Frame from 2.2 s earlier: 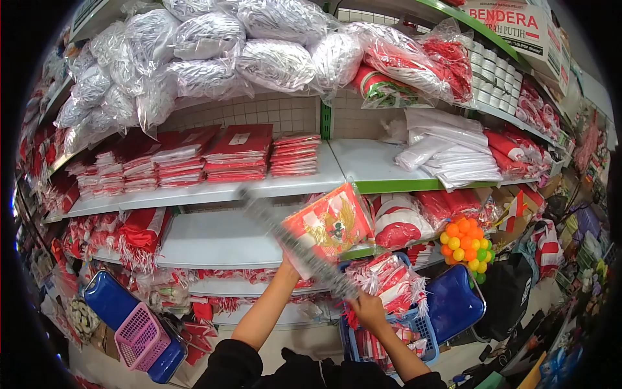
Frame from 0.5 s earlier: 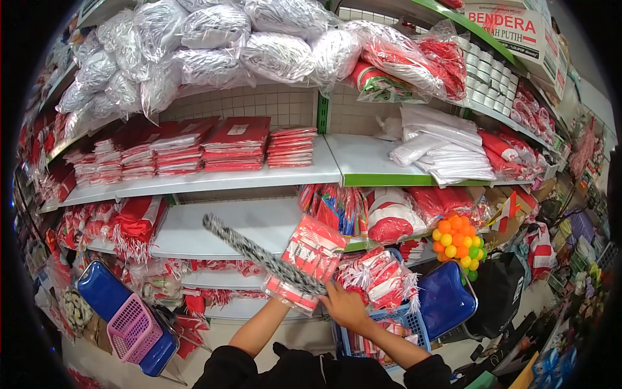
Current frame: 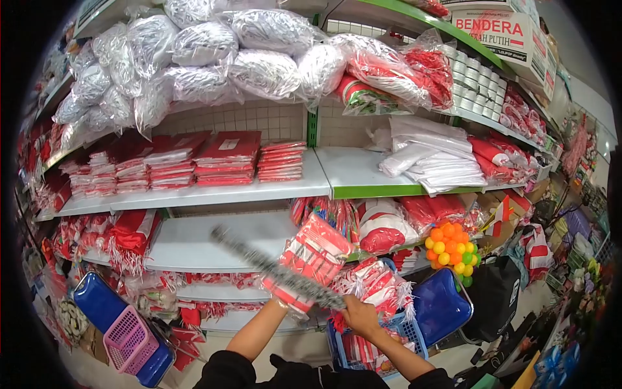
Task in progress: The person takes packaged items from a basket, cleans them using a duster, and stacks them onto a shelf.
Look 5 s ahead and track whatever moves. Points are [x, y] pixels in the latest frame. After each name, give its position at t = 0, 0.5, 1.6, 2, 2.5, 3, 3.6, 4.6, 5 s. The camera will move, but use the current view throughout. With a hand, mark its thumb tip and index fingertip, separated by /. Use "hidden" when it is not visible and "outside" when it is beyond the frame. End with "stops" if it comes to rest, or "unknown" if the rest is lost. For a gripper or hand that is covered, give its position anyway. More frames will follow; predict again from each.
grey fluffy duster: [280, 269] [337, 230] [341, 157] [338, 169] stops
red-white packet with gold eagle and printed back: [307, 264] [303, 264] [267, 202] [275, 194] [279, 192] [309, 123] [283, 145] stops
left hand: [304, 255]/[319, 252] [303, 252]/[319, 248] [259, 188]/[276, 184] [258, 173]/[276, 170] [261, 173]/[278, 170] [285, 159]/[281, 141] [292, 170]/[287, 157] [375, 336]/[384, 328] [368, 360]/[373, 350]
right hand: [340, 306]/[347, 299] [351, 294]/[358, 291] [363, 185]/[370, 180] [309, 160]/[310, 159] [309, 167]/[305, 162] [324, 130]/[319, 117] [286, 149]/[280, 141] [382, 348]/[380, 348] [375, 367]/[379, 363]

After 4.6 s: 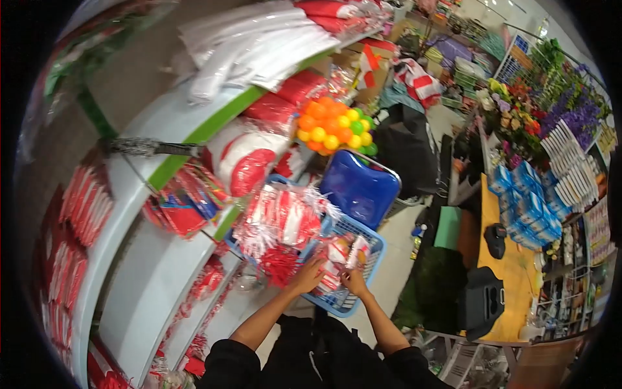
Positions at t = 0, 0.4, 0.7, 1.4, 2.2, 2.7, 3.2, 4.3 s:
grey fluffy duster: [151, 148] [151, 148] [151, 148] [151, 148] [151, 148] [151, 148] [139, 142] [140, 275]
red-white packet with gold eagle and plain back: hidden [329, 259] [329, 259] [329, 260] [303, 232] [165, 236] [118, 253] [133, 236]
left hand: [325, 274]/[325, 259] [337, 287]/[332, 274] [330, 295]/[328, 276] [331, 296]/[327, 279] [286, 229]/[307, 229] [139, 240]/[158, 220] [93, 259]/[100, 233] [115, 260]/[125, 238]
right hand: [340, 274]/[338, 275] [349, 288]/[349, 282] [339, 279]/[338, 268] [344, 269]/[346, 269] [311, 271]/[311, 255] [188, 219]/[180, 210] [157, 162]/[160, 145] [205, 298]/[204, 285]

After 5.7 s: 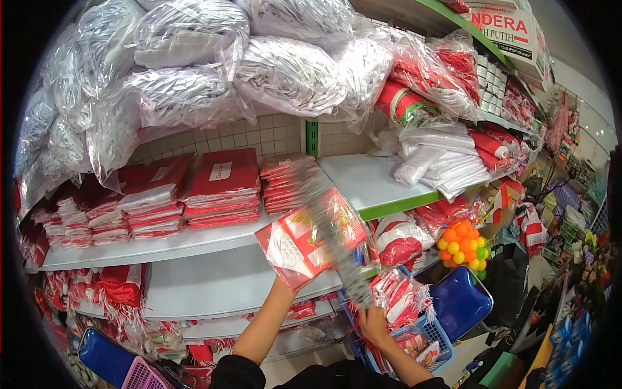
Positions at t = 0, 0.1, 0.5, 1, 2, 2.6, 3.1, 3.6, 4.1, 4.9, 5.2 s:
grey fluffy duster: [335, 243] [277, 285] [289, 265] [374, 193] [307, 260] [304, 265] [313, 270] [360, 197] [348, 176] [359, 183] [359, 183]
red-white packet with gold eagle and plain back: [311, 238] [314, 236] [324, 241] [346, 271] [332, 269] [340, 259] [318, 255] [310, 254] [300, 249] [316, 242] [350, 165]
left hand: [285, 236]/[311, 225] [284, 232]/[315, 225] [293, 239]/[320, 233] [309, 251]/[330, 249] [327, 268]/[344, 268] [326, 251]/[345, 251] [311, 247]/[330, 246] [297, 244]/[316, 241] [284, 238]/[305, 234] [280, 219]/[299, 219] [298, 185]/[289, 163]
right hand: [356, 308]/[363, 304] [354, 311]/[361, 305] [354, 306]/[360, 297] [379, 272]/[377, 261] [360, 310]/[368, 300] [362, 321]/[369, 304] [370, 310]/[376, 297] [380, 260]/[391, 251] [368, 197]/[376, 184] [351, 228]/[350, 219] [380, 185]/[381, 171]

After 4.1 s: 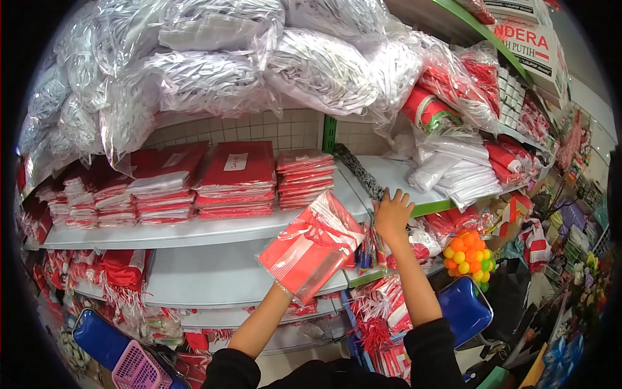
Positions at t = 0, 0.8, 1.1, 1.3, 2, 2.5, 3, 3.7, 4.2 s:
grey fluffy duster: [363, 177] [375, 186] stops
red-white packet with gold eagle and plain back: [311, 247] [328, 241] [370, 167] [332, 144] [301, 156] stops
left hand: [297, 235]/[318, 232] [295, 215]/[313, 217] [316, 183]/[308, 159] [325, 194]/[316, 166] [325, 198]/[321, 178] [322, 201]/[324, 179] [390, 316]/[399, 303] [390, 376]/[396, 364] [387, 378]/[390, 368]
right hand: [383, 200]/[392, 188] [367, 230]/[366, 221] [401, 190]/[404, 176] [356, 162]/[350, 147] [302, 170]/[299, 160] [324, 193]/[323, 175] [396, 328]/[400, 322] [399, 374]/[409, 365] [396, 369]/[400, 367]

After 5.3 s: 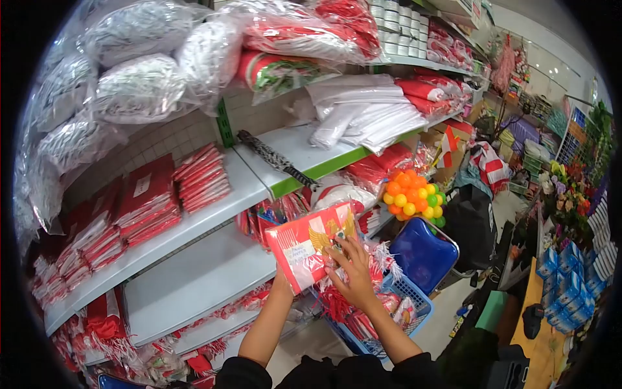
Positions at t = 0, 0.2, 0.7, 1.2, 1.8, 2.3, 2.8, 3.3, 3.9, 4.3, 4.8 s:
grey fluffy duster: [276, 160] [276, 160] [268, 154] [236, 222] [296, 205] [227, 258] [294, 204] [214, 264] [271, 214] [321, 178] [300, 168]
red-white packet with gold eagle and white label: [313, 245] [279, 238] [252, 226] [247, 223] [252, 240] [257, 238] [247, 222] [250, 221] [246, 241] [255, 242] [294, 251]
left hand: [289, 241]/[313, 233] [263, 230]/[288, 223] [233, 219]/[254, 210] [228, 224]/[249, 214] [231, 238]/[253, 229] [229, 241]/[250, 235] [232, 222]/[251, 212] [231, 231]/[248, 221] [233, 238]/[253, 231] [228, 231]/[248, 223] [239, 248]/[256, 247]
right hand: [329, 270]/[330, 249] [312, 241]/[311, 224] [288, 176]/[294, 161] [287, 277]/[290, 270] [305, 284]/[310, 281] [297, 294]/[302, 281] [314, 286]/[321, 275] [291, 302]/[295, 286] [302, 288]/[312, 275] [326, 248]/[319, 253] [303, 247]/[302, 237]

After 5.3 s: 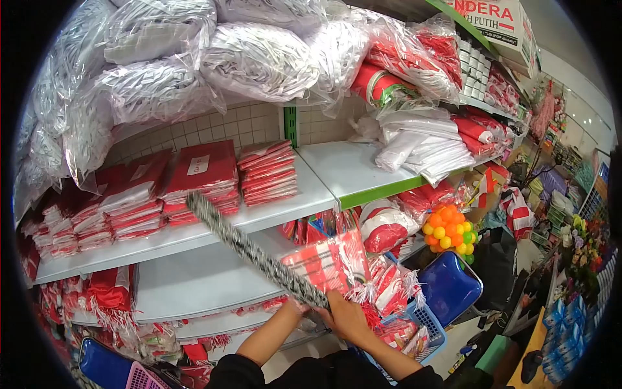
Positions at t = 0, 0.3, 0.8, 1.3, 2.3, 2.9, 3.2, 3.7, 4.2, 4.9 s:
grey fluffy duster: [259, 255] [338, 227] [283, 270] [318, 223] [329, 162] [336, 169] [340, 173] stops
red-white packet with gold eagle and white label: [326, 267] [312, 257] [310, 243] [290, 248] [264, 244] [283, 177] [288, 128] [261, 151] stops
left hand: [304, 269]/[325, 266] [293, 253]/[315, 250] [290, 245]/[312, 241] [278, 243]/[299, 237] [249, 244]/[269, 234] [246, 198]/[246, 190] [288, 178]/[269, 152] [288, 187]/[271, 165] [311, 218]/[298, 189] [394, 335]/[401, 320]
right hand: [319, 309]/[330, 297] [353, 303]/[360, 298] [342, 320]/[349, 309] [343, 297]/[352, 292] [349, 184]/[357, 169] [344, 166]/[334, 150] [321, 141]/[310, 121] [271, 159]/[264, 151] [312, 198]/[304, 185] [404, 330]/[407, 324]

